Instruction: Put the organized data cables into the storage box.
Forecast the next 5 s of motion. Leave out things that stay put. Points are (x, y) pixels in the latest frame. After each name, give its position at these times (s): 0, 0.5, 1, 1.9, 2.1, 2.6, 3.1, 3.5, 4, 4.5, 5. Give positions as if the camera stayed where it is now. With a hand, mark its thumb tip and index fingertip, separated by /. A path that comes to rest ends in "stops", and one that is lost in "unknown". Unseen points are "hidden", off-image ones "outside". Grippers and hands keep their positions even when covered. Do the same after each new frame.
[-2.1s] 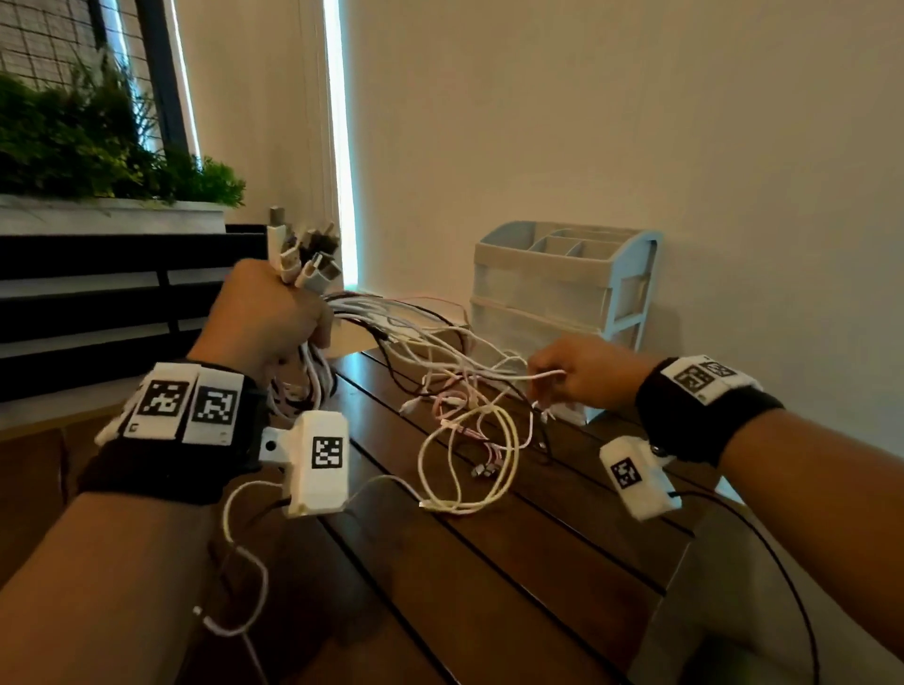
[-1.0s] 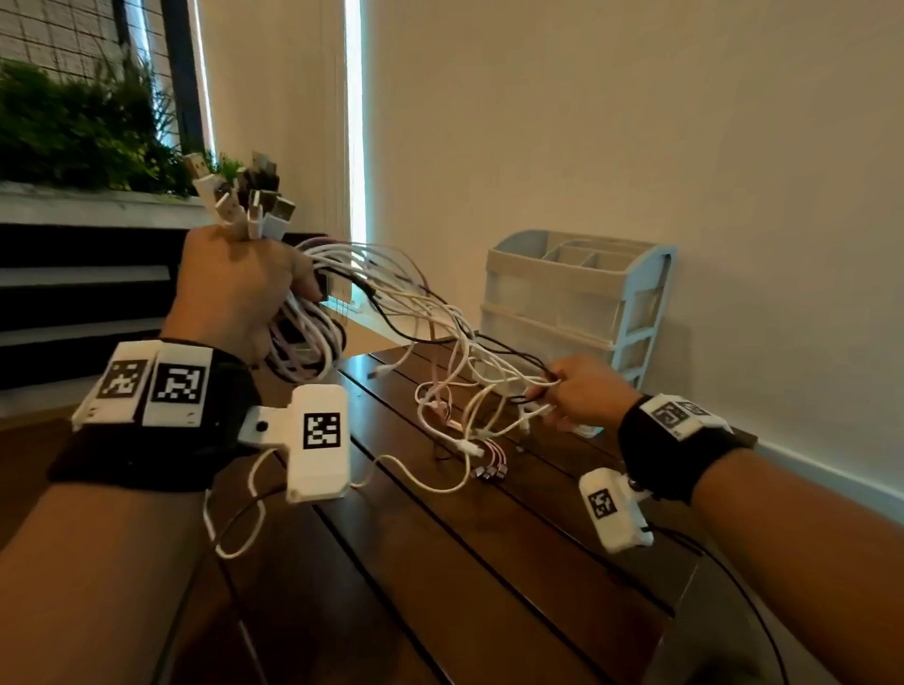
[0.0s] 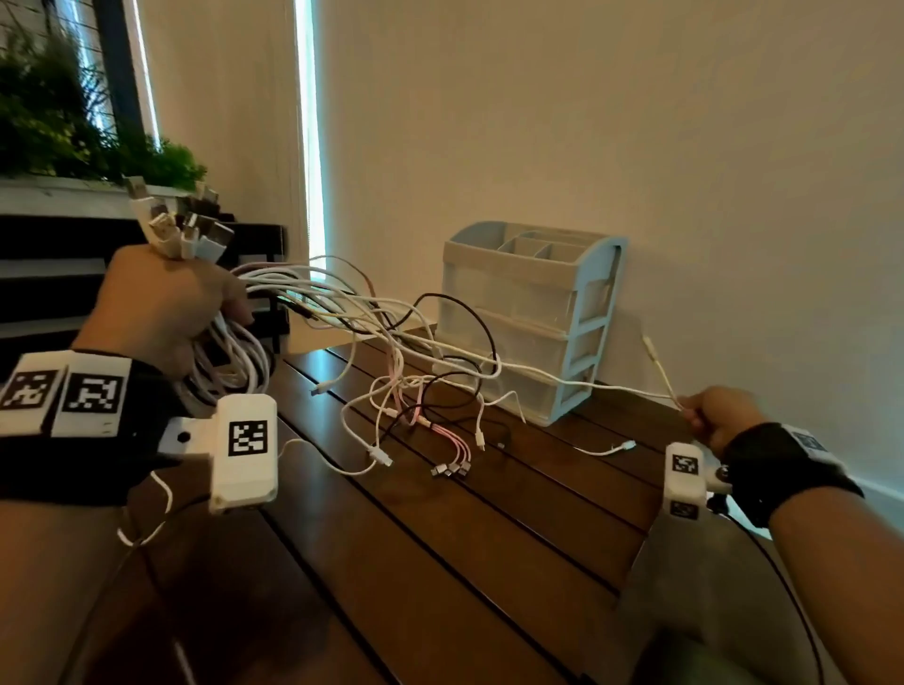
bundle of data cables: (346, 311) (387, 344) (373, 288) (387, 401) (425, 370) (394, 302) (377, 317) (382, 342) (400, 344) (385, 356) (351, 375)
left hand: (249, 314)/(241, 292) (332, 346)/(330, 332) (305, 313)/(303, 293) (409, 379)/(360, 355) (441, 424)/(424, 379) (326, 323)/(319, 333) (265, 318)/(257, 321) (310, 338)/(307, 339) (353, 360)/(348, 362) (313, 259)/(305, 265) (323, 227)/(315, 250)
right hand: (685, 408)/(679, 406) (474, 350)/(489, 280) (438, 313)/(439, 314) (449, 364)/(437, 372) (435, 375)/(424, 359) (502, 323)/(509, 318) (542, 383)/(553, 386) (561, 378)/(580, 373) (393, 393)/(378, 290) (472, 345)/(471, 350) (353, 395)/(350, 249)

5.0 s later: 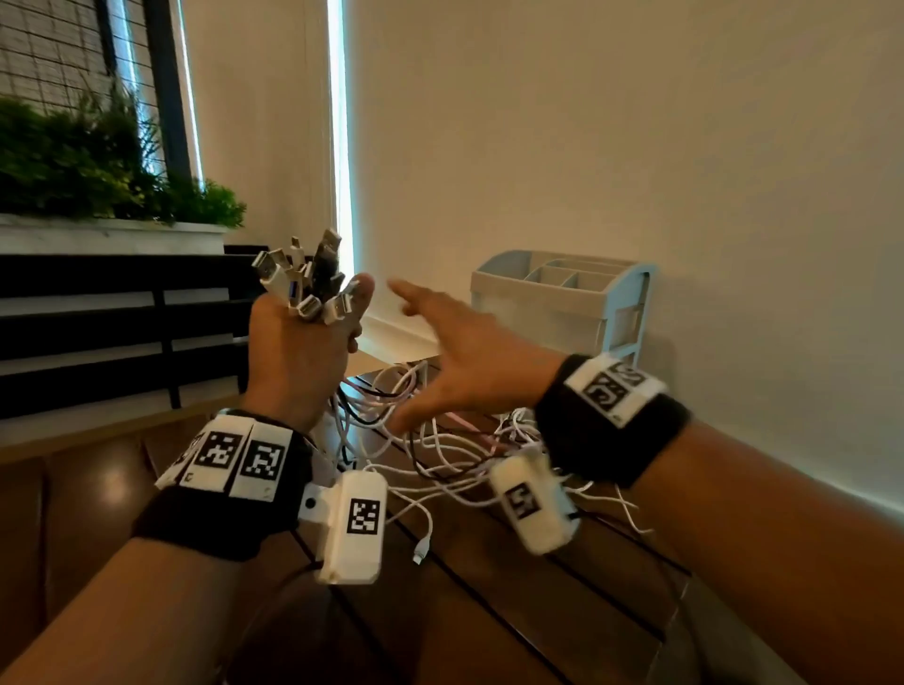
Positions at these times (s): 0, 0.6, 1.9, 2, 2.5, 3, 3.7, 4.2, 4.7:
bundle of data cables: (388, 410) (398, 385) (472, 469) (474, 464) (484, 462) (484, 455) (491, 457) stops
left hand: (363, 270)/(356, 291) (343, 257)/(326, 309) (468, 405)/(472, 367) (468, 401)/(464, 375) (507, 411)/(512, 393) (506, 400)/(508, 385) (507, 407)/(497, 393) (510, 405)/(503, 384) (504, 399)/(504, 394)
right hand: (390, 429)/(387, 287) (422, 394)/(399, 397) (403, 364)/(382, 324) (412, 345)/(391, 315) (507, 278)/(439, 278) (473, 274)/(437, 299) (452, 366)/(466, 369) (460, 349)/(469, 350) (505, 260)/(449, 277)

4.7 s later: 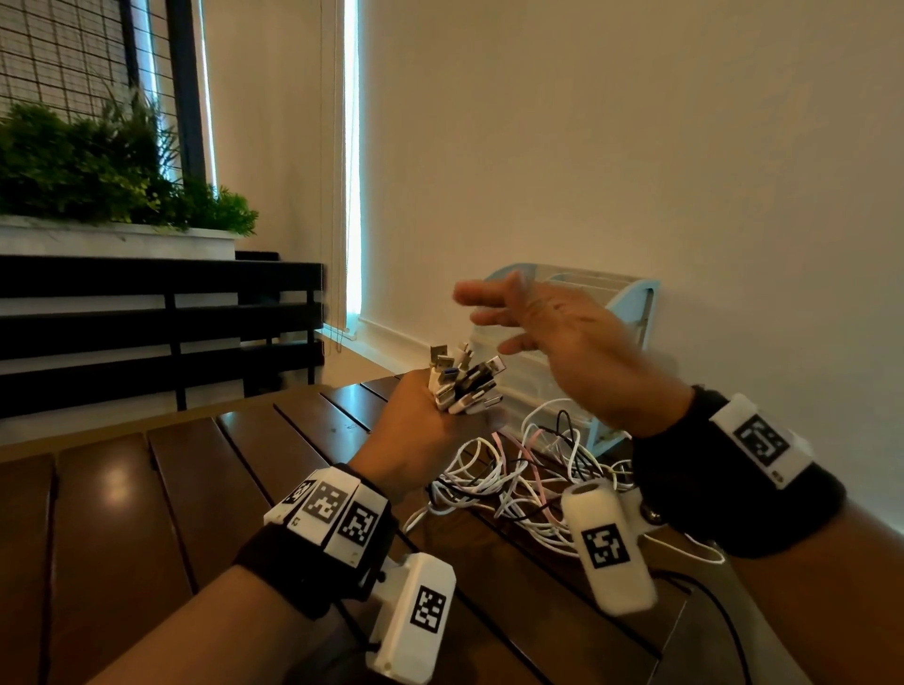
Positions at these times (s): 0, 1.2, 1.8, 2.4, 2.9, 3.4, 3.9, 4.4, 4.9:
bundle of data cables: (494, 466) (497, 464) (496, 464) (495, 462) (486, 469) (478, 477) (451, 492) (414, 418) (423, 429)
left hand: (506, 410)/(506, 406) (492, 411)/(493, 392) (480, 397)/(486, 397) (478, 396)/(485, 396) (479, 406)/(465, 398) (471, 409)/(469, 375) (443, 331)/(414, 368) (369, 314)/(374, 355) (397, 301)/(376, 364)
right hand: (509, 276)/(455, 290) (461, 376)/(474, 382) (466, 387)/(478, 386) (458, 385)/(474, 383) (463, 381)/(477, 387) (409, 352)/(391, 353) (393, 478)/(392, 385) (405, 426)/(413, 413) (423, 448)/(448, 464)

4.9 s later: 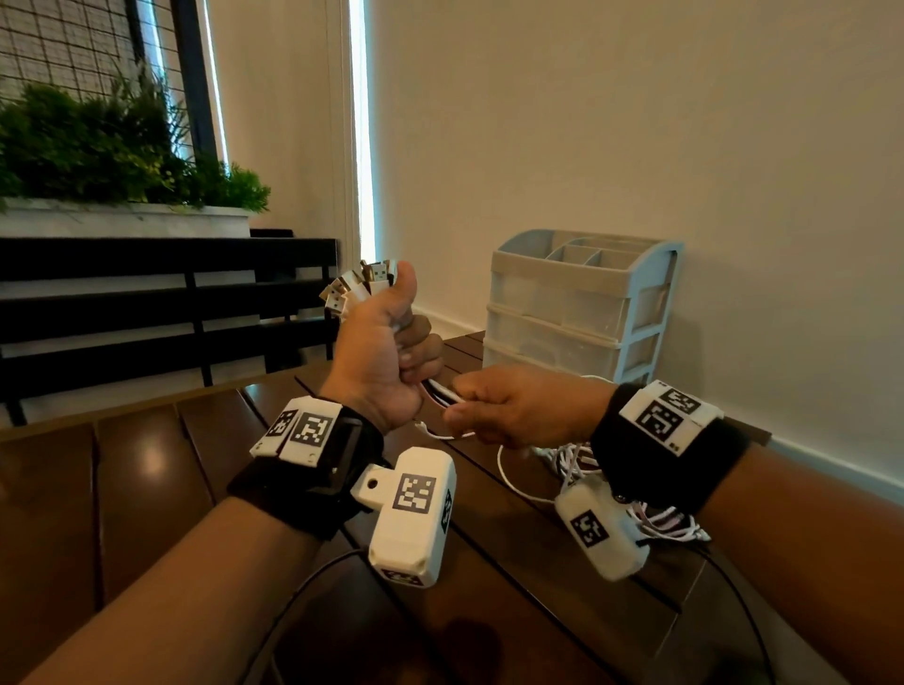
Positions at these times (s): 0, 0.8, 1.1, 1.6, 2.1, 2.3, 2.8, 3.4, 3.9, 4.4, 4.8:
bundle of data cables: (441, 393) (452, 417) (466, 415) (398, 392) (408, 348) (416, 354) (408, 338) (406, 333) (407, 316) (416, 318) (430, 356)
left hand: (412, 265)/(392, 328) (480, 327)/(463, 343) (494, 343)/(498, 377) (428, 316)/(429, 357) (434, 361)/(426, 357) (444, 382)/(440, 365) (425, 352)/(425, 351) (414, 291)/(415, 315) (411, 322)/(396, 328) (420, 296)/(410, 312) (426, 332)/(416, 336)
right hand: (442, 411)/(466, 426) (480, 417)/(493, 408) (485, 392)/(494, 396) (409, 373)/(423, 376) (412, 359)/(400, 352) (430, 369)/(420, 339) (424, 328)/(420, 320) (398, 366)/(419, 375) (391, 394)/(408, 388) (397, 389)/(418, 386) (433, 296)/(427, 258)

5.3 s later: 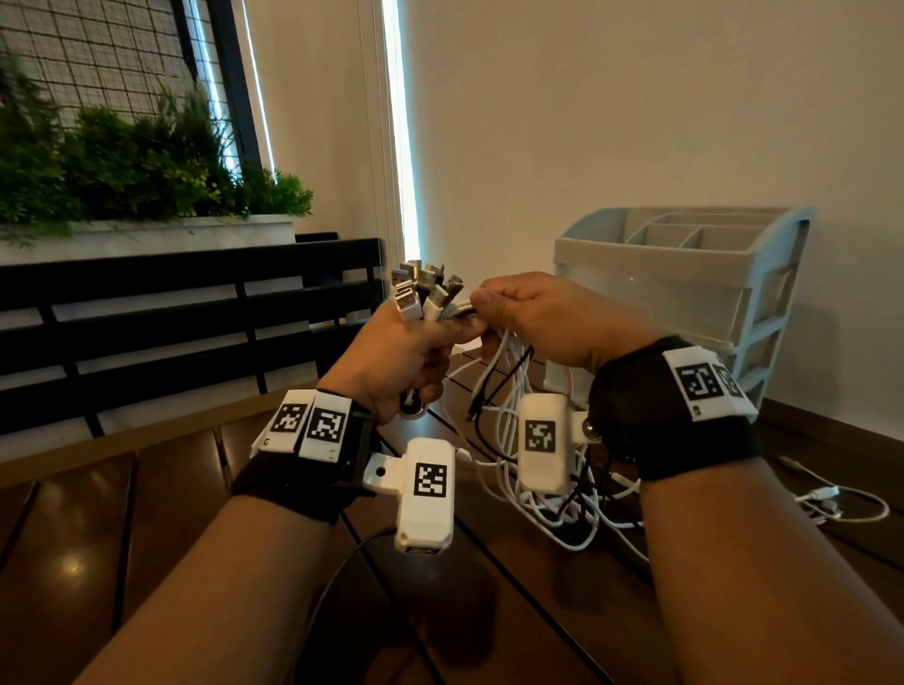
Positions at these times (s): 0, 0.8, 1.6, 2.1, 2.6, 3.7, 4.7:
bundle of data cables: (494, 374) (505, 392) (481, 368) (426, 385) (427, 389) (433, 354) (423, 338)
left hand: (476, 325)/(470, 334) (480, 307)/(477, 319) (464, 296)/(453, 317) (448, 282)/(450, 312) (456, 288)/(455, 317) (454, 294)/(437, 301) (413, 272)/(413, 278)
right hand: (469, 292)/(478, 336) (509, 323)/(512, 268) (462, 315)/(457, 326) (452, 321)/(451, 315) (445, 330)/(418, 315) (445, 350)/(424, 343) (430, 355)/(408, 331)

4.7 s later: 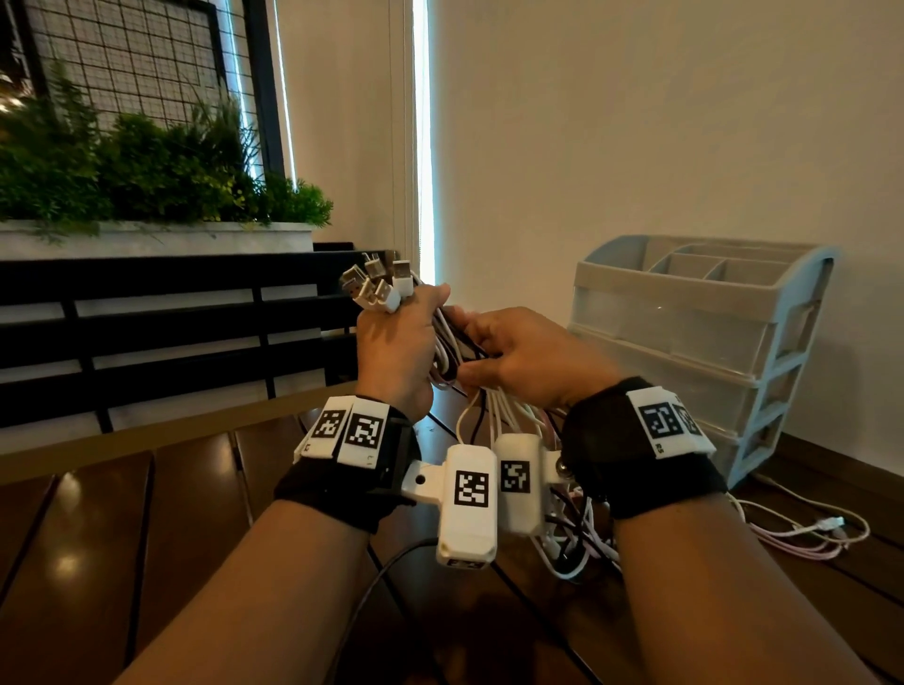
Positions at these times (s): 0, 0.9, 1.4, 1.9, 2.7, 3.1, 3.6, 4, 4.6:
bundle of data cables: (449, 356) (444, 351) (432, 341) (441, 356) (445, 355) (453, 340) (453, 339) (441, 345) (440, 342)
left hand: (443, 290)/(444, 297) (427, 273)/(439, 294) (414, 262)/(423, 286) (450, 264)/(422, 312) (443, 253)/(440, 331) (472, 262)/(484, 298) (481, 266)/(492, 297) (437, 249)/(435, 301) (428, 237)/(426, 300)
right hand: (455, 373)/(435, 348) (461, 361)/(478, 367) (446, 333)/(466, 375) (442, 375)/(434, 378) (426, 369)/(420, 370) (432, 369)/(431, 381) (442, 373)/(455, 390) (437, 398)/(420, 359) (445, 393)/(441, 381)

